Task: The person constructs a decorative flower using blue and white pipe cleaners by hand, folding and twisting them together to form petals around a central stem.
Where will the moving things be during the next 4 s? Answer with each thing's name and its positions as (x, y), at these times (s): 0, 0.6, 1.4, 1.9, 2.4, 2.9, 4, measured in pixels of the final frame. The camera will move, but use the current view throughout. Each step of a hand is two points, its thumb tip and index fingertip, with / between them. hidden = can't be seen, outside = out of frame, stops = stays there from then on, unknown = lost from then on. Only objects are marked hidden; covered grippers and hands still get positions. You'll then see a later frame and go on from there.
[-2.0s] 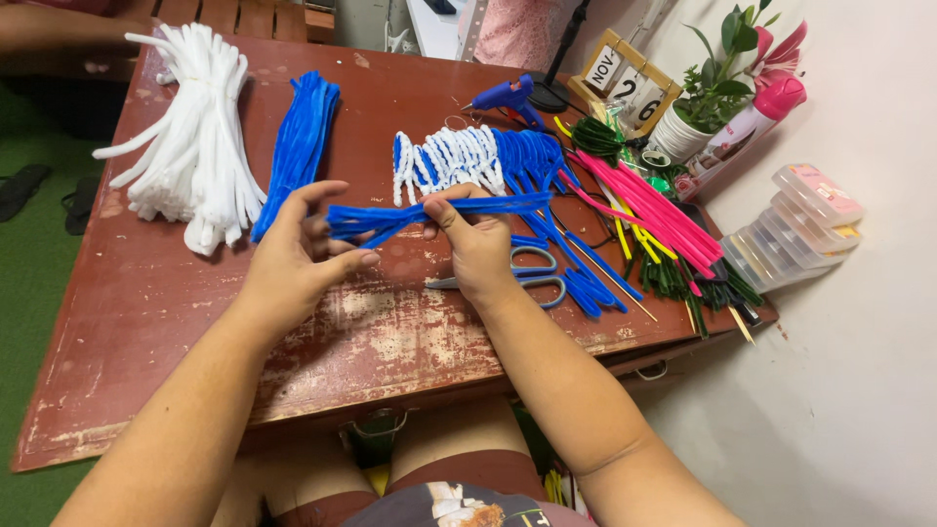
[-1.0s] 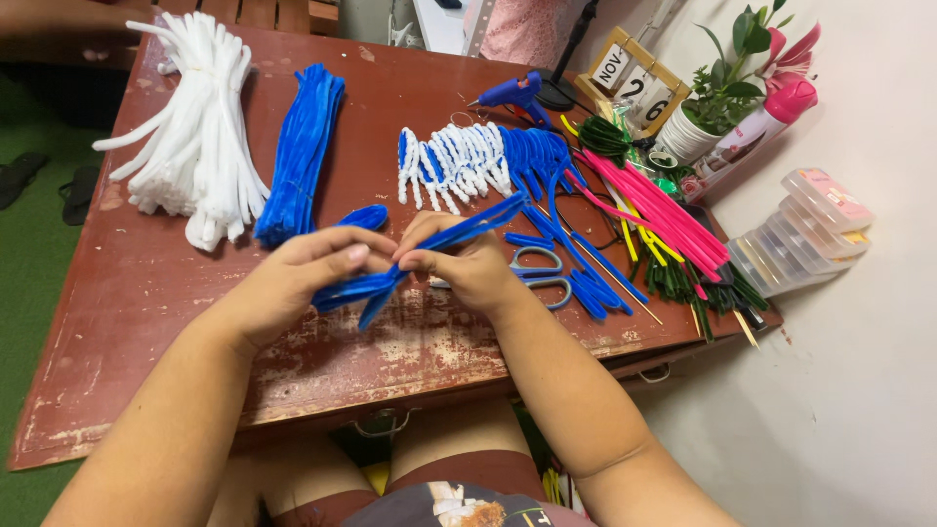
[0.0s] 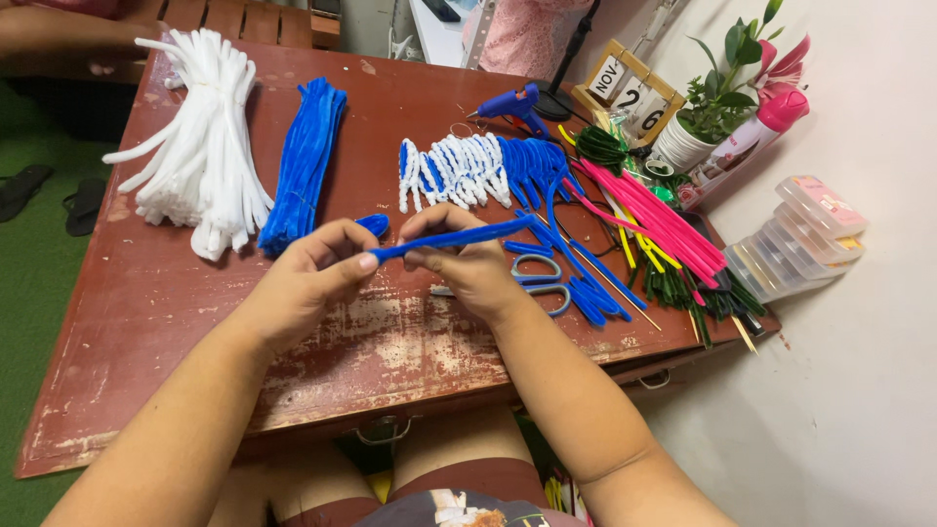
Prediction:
left hand: (375, 264)/(378, 255) (383, 272)/(396, 264) (368, 256)/(378, 245) (376, 257)/(382, 252) (379, 259)/(388, 250) (375, 259)/(382, 255) (378, 258)/(384, 259)
right hand: (402, 254)/(405, 235) (395, 275)/(397, 266) (382, 263)/(381, 255) (393, 246)/(398, 257) (389, 256)/(393, 254) (389, 261)/(391, 253) (395, 256)/(402, 266)

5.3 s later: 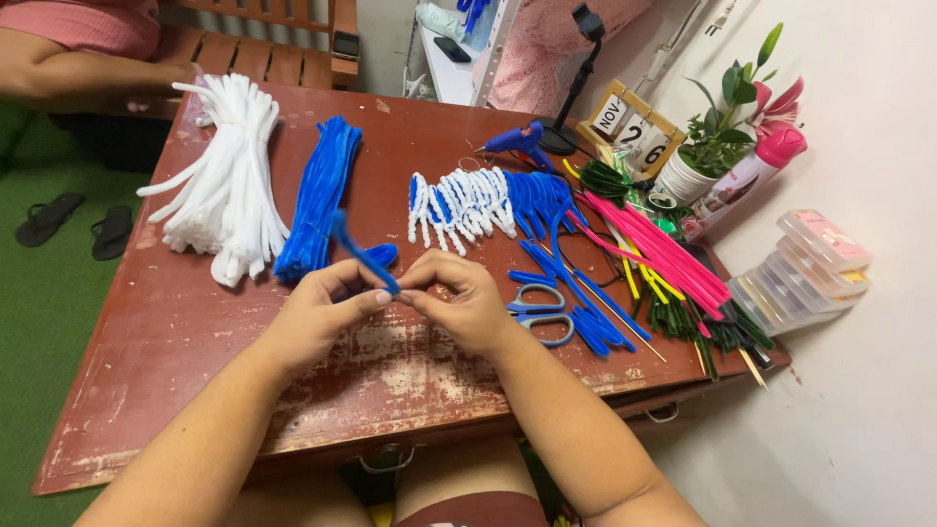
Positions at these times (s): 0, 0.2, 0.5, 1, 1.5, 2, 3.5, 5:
blue pipe cleaner petal bunch: (394, 290) (391, 287) (393, 285) (396, 288) (400, 289) (438, 250) (393, 270) (390, 280)
left hand: (388, 297)/(387, 296) (387, 293)/(388, 288) (387, 291)/(389, 282) (391, 291)/(392, 285) (393, 295)/(390, 283) (329, 248)/(346, 240) (391, 277)/(385, 266) (411, 272)/(430, 248)
right hand: (394, 293)/(397, 287) (394, 290)/(396, 279) (397, 291)/(395, 279) (398, 295)/(402, 283) (402, 284)/(396, 252) (439, 254)/(451, 240) (390, 281)/(399, 269) (374, 294)/(379, 273)

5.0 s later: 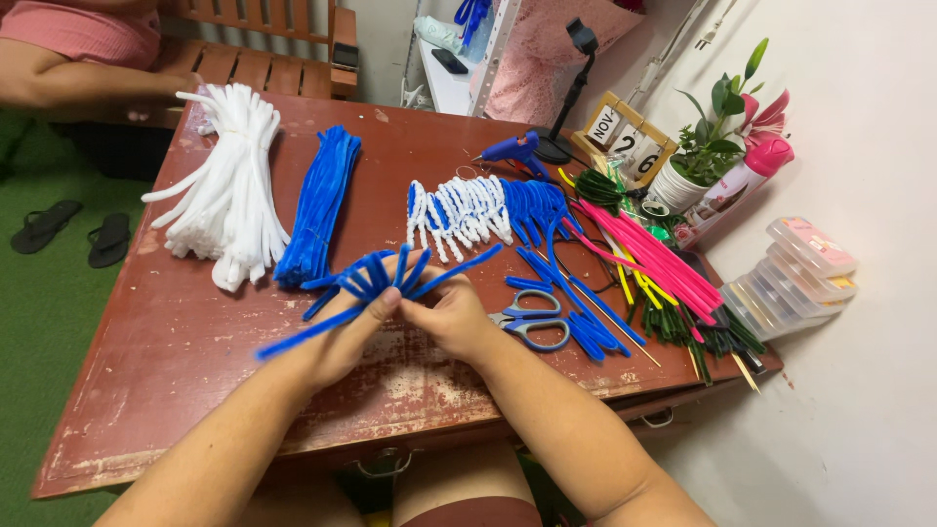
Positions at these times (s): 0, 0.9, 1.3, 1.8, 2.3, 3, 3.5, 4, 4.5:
blue pipe cleaner petal bunch: (389, 285) (373, 291) (365, 272) (374, 243) (372, 251) (415, 244) (411, 251) (375, 250) (368, 253)
left hand: (410, 277)/(428, 254) (411, 297)/(429, 268) (394, 253)/(427, 251) (369, 209)/(391, 228) (378, 216)/(411, 224) (414, 236)/(433, 214) (449, 264)/(456, 236) (408, 232)/(429, 251) (385, 228)/(401, 252)
right hand: (373, 299)/(378, 278) (379, 307)/(382, 310) (389, 288)/(391, 283) (393, 276)/(407, 243) (405, 268)/(414, 240) (419, 256)/(419, 258) (411, 254)/(415, 268) (391, 277)/(395, 284) (391, 273)/(397, 280)

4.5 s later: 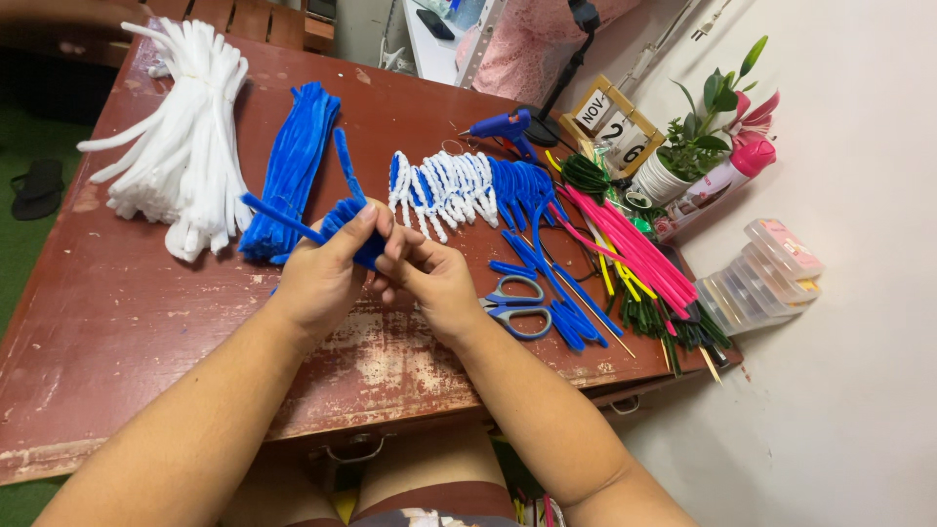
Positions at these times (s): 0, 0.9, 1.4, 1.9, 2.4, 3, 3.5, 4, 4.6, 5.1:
blue pipe cleaner petal bunch: (353, 230) (360, 239) (363, 239) (382, 300) (384, 341) (380, 352) (405, 278) (408, 272) (399, 305) (405, 277)
left hand: (374, 204)/(390, 232) (369, 203)/(397, 210) (379, 206)/(413, 211) (421, 291)/(431, 329) (419, 342)/(427, 383) (425, 354)/(435, 390) (417, 257)/(423, 260) (428, 283)/(432, 280) (420, 294)/(427, 293) (411, 274)/(420, 269)
right hand: (376, 253)/(382, 261) (398, 247)/(394, 238) (386, 255)/(391, 231) (399, 246)/(350, 270) (420, 297)/(374, 297) (402, 314)/(413, 316) (443, 264)/(437, 258) (440, 268)/(437, 265) (428, 280)/(425, 280) (433, 256)/(432, 250)

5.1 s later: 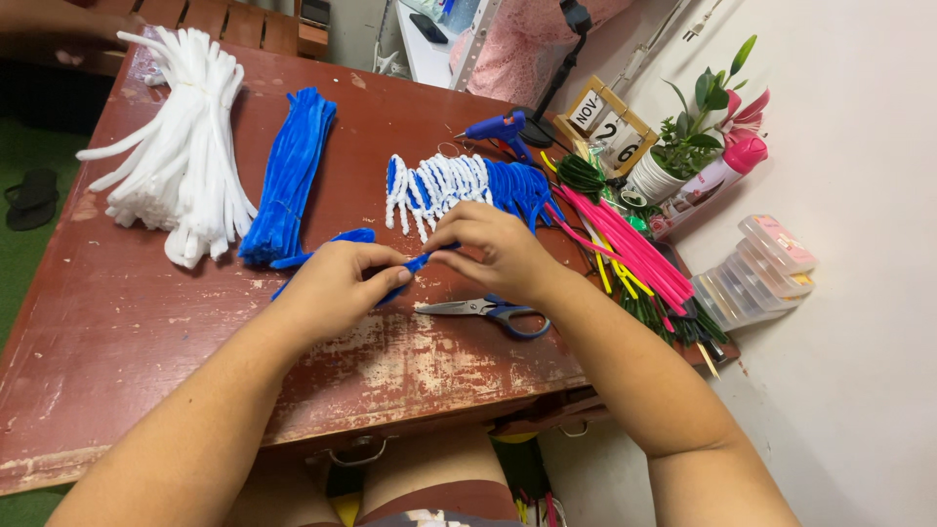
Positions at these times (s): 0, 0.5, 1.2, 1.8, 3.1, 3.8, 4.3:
blue pipe cleaner petal bunch: (401, 277) (397, 251) (396, 259) (426, 274) (396, 241) (373, 224) (389, 234)
left hand: (407, 273)/(415, 269) (392, 249)/(404, 245) (394, 261)/(400, 261) (413, 274)/(415, 277) (398, 242)/(398, 242) (376, 227)/(377, 228) (399, 237)/(401, 238)
right hand: (428, 255)/(427, 249) (413, 273)/(416, 271) (404, 270)/(407, 266) (427, 267)/(435, 262) (397, 240)/(415, 230) (471, 441)/(471, 331) (436, 261)/(447, 213)

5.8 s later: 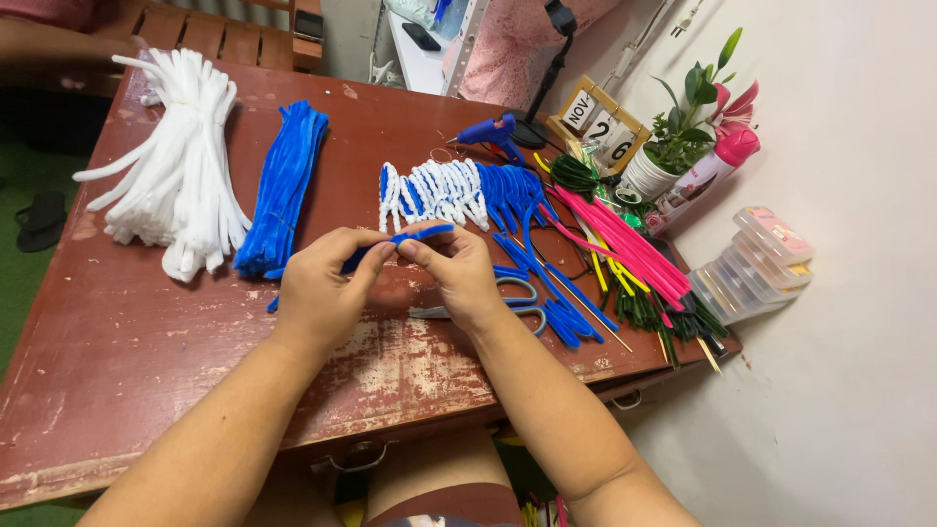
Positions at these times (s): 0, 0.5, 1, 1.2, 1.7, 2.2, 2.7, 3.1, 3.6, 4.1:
blue pipe cleaner petal bunch: (384, 243) (385, 230) (382, 246) (389, 239) (394, 261) (384, 275) (388, 276) (407, 257) (394, 236) (397, 229)
left hand: (393, 244)/(395, 239) (378, 237)/(370, 227) (383, 235)/(375, 224) (380, 238)/(377, 226) (392, 259)/(392, 243) (386, 244)/(383, 236) (387, 247)/(388, 243) (397, 270)/(397, 261) (385, 250)/(384, 244) (386, 255)/(383, 249)
right hand: (398, 243)/(401, 231) (413, 238)/(417, 230) (387, 264)/(389, 254) (386, 258)/(390, 252) (407, 237)/(405, 237) (395, 248)/(395, 242) (398, 243)/(396, 239) (423, 227)/(421, 226) (392, 250)/(394, 253) (402, 244)/(405, 242)

